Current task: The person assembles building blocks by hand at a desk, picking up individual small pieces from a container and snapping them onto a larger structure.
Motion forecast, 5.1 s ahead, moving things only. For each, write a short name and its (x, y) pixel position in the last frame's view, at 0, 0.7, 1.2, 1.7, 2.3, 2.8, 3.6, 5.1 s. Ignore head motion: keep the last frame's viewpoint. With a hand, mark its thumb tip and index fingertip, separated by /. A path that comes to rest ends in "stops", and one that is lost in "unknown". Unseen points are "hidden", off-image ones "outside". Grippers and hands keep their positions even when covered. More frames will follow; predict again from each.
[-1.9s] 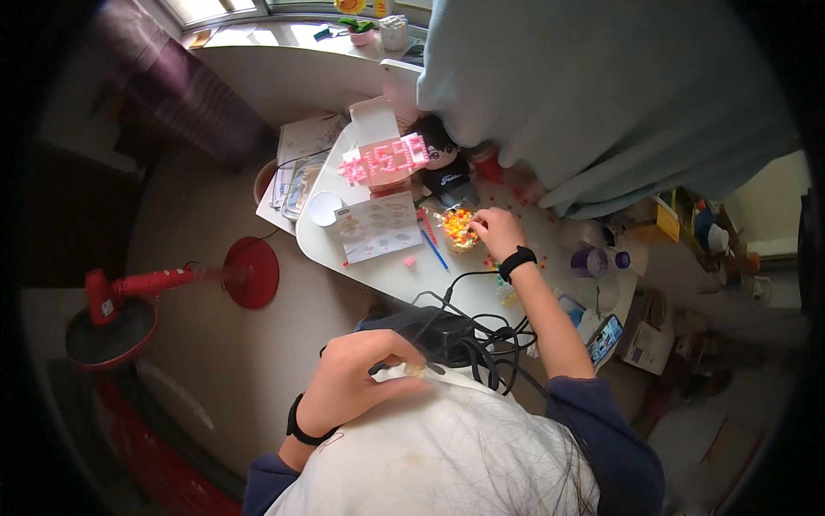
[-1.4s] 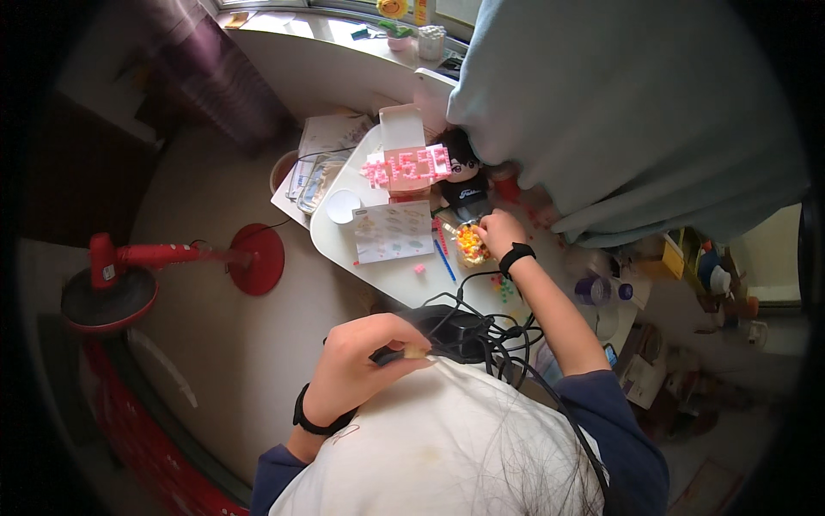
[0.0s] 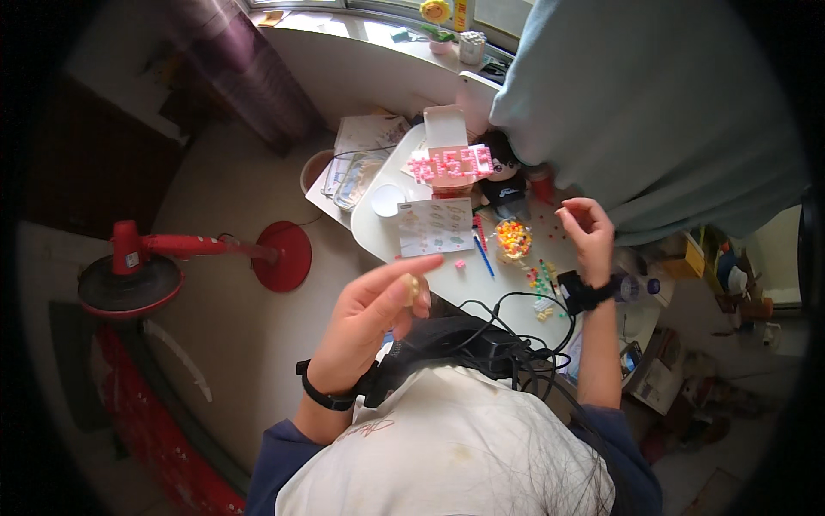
cream block assembly: (411, 286) (346, 354) (318, 344) (316, 347) (338, 340) (330, 341) (323, 330) (336, 329)
tiny cream block piece: hidden hidden hidden (338, 364) (346, 348) (339, 349) (332, 340) (345, 341)
left hand: (406, 283)/(436, 266) (341, 368)/(341, 335) (306, 350)/(327, 321) (305, 351)/(325, 330) (328, 338)/(342, 321) (321, 342)/(329, 324) (315, 333)/(322, 315) (327, 331)/(338, 314)
right hand: (561, 214)/(564, 207) (385, 367)/(374, 352) (357, 365)/(343, 348) (346, 364)/(330, 351) (352, 353)/(343, 341) (344, 354)/(338, 343) (340, 343)/(330, 331) (353, 345)/(346, 333)

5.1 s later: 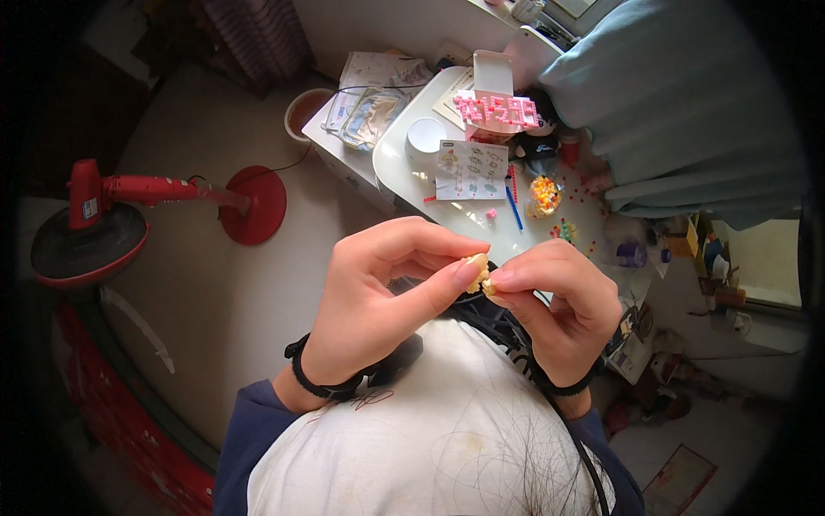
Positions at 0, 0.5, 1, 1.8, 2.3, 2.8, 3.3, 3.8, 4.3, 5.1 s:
cream block assembly: (476, 271) (486, 269) (493, 268) (493, 291) (497, 271) (643, 242) (580, 278) (552, 284) (550, 274) hidden
left hand: (468, 274)/(478, 249) (474, 271)/(482, 247) (479, 272)/(486, 248) (473, 292)/(487, 266) (470, 270)/(474, 247) (463, 214)/(485, 216) (555, 223)/(560, 218) (576, 251)/(577, 242) (549, 235)/(551, 221) (509, 247)/(509, 234)
right hand: (493, 292)/(502, 274) (500, 286)/(507, 270) (506, 287)/(510, 272) (495, 299)/(508, 283) (485, 296)/(493, 262) (630, 248)/(629, 248) (578, 277)/(574, 279) (546, 283)/(549, 286) (562, 272)/(568, 271) (534, 189)/(537, 189)

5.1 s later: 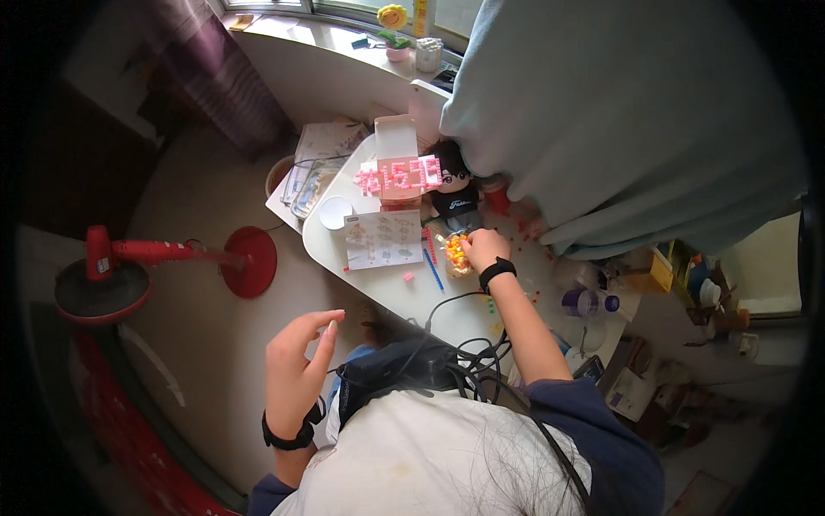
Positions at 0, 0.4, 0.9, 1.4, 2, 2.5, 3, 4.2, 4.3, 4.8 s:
left hand: (331, 327)/(339, 314) (335, 301)/(343, 286) (338, 298)/(345, 284) (395, 313)/(396, 295) (442, 343)/(439, 330) (390, 341)/(393, 328) (364, 345)/(363, 333) (420, 393)/(415, 373) (427, 391)/(425, 368) (415, 381)/(421, 371)
right hand: (463, 244)/(470, 243) (473, 260)/(481, 249) (472, 256)/(477, 250) (444, 273)/(441, 272) (447, 338)/(439, 337) (470, 243)/(473, 238) (468, 243)/(473, 239) (448, 384)/(436, 366) (443, 379)/(428, 371) (434, 372)/(418, 368)

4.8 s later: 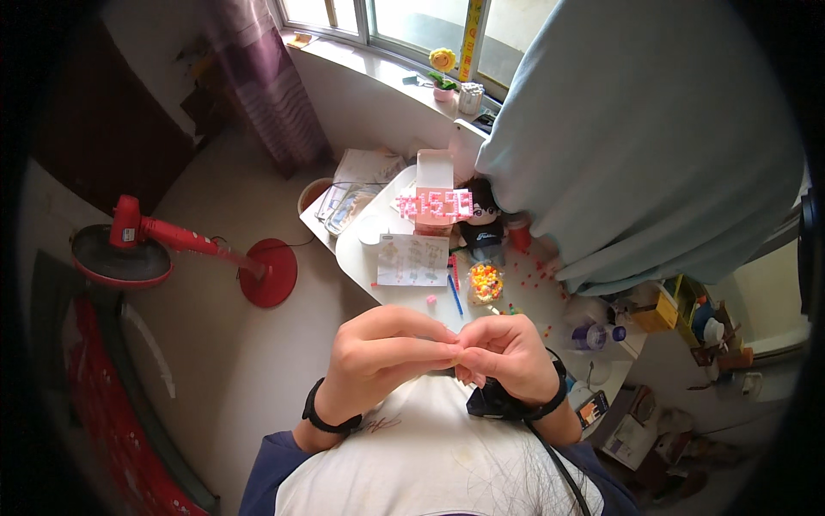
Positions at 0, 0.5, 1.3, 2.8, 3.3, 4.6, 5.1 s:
left hand: (444, 361)/(454, 347) (446, 369)/(449, 355) (448, 383)/(451, 366) (450, 379)/(457, 362) (450, 379)/(459, 362) (461, 385)/(469, 369) (455, 364)/(459, 349)
right hand: (462, 354)/(447, 352) (483, 363)/(478, 349) (474, 380)/(479, 364) (467, 373)/(471, 356) (469, 373)/(472, 358) (480, 376)/(471, 365) (477, 364)/(479, 348)

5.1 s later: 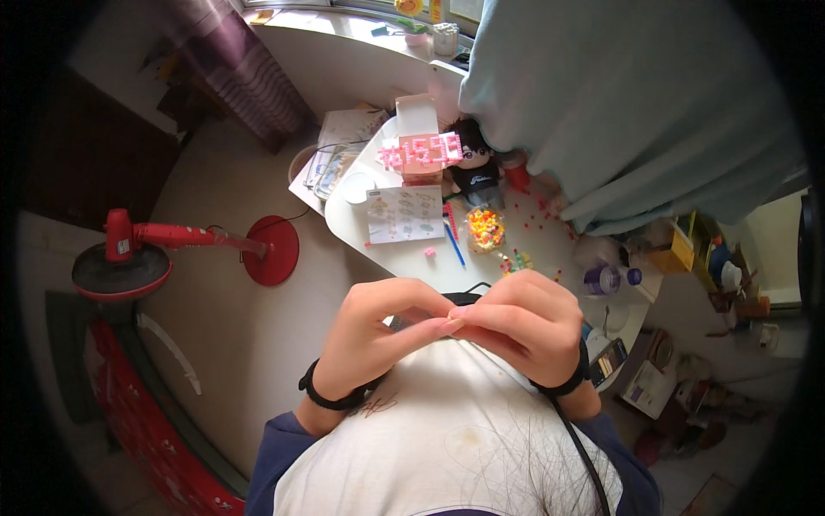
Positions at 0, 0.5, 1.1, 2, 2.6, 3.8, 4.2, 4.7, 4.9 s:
small cream block strip: (452, 319) (424, 311) hidden hidden (447, 325) (449, 334) (446, 331) (447, 324) (450, 326)
tiny cream block piece: hidden hidden hidden (503, 215) (483, 311) (460, 327) stops
left hand: (448, 329)/(451, 311) (414, 317)/(412, 303) (421, 304)/(431, 297) (418, 298)/(428, 286) (440, 339)/(444, 313) (440, 345)/(437, 327) stops
right hand: (471, 327)/(470, 310) (557, 205)/(554, 203) (490, 225)/(494, 220) (505, 210)/(512, 205) (485, 314)/(476, 303) (468, 326)/(459, 317) (463, 323)/(455, 314) (465, 316)/(456, 310) (469, 316)/(459, 311)

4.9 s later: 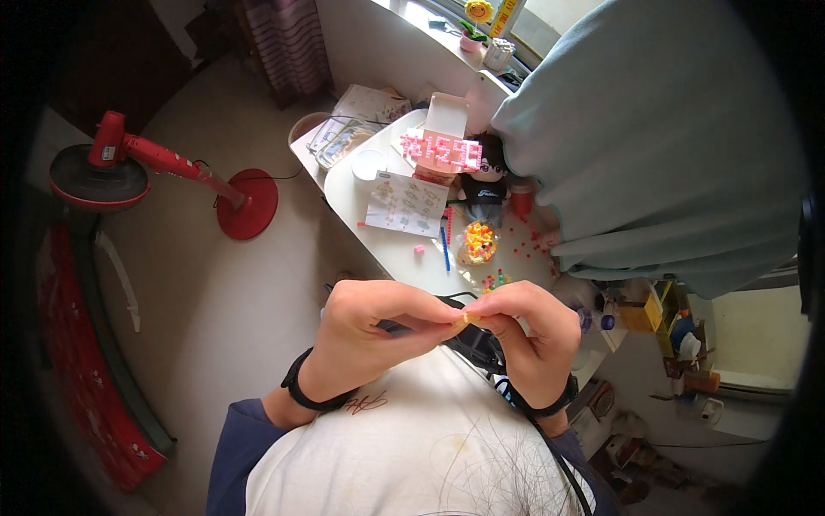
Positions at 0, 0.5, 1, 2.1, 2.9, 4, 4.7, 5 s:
small cream block strip: (464, 319) (462, 320) (463, 338) (440, 308) (419, 303) (308, 243) (343, 241) (348, 248)
left hand: (450, 330)/(449, 314) (446, 333)/(446, 318) (453, 356)/(468, 316) (431, 323)/(443, 291) (411, 318)/(419, 286) (298, 258)/(314, 229) (328, 256)/(353, 228) (333, 260)/(360, 234)
right hand: (482, 314)/(479, 306) (485, 321)/(480, 309) (473, 329)/(464, 330) (482, 239)/(487, 237) (482, 242)/(485, 240) (475, 293)/(474, 293) (451, 311)/(452, 315) (449, 312)/(450, 315)

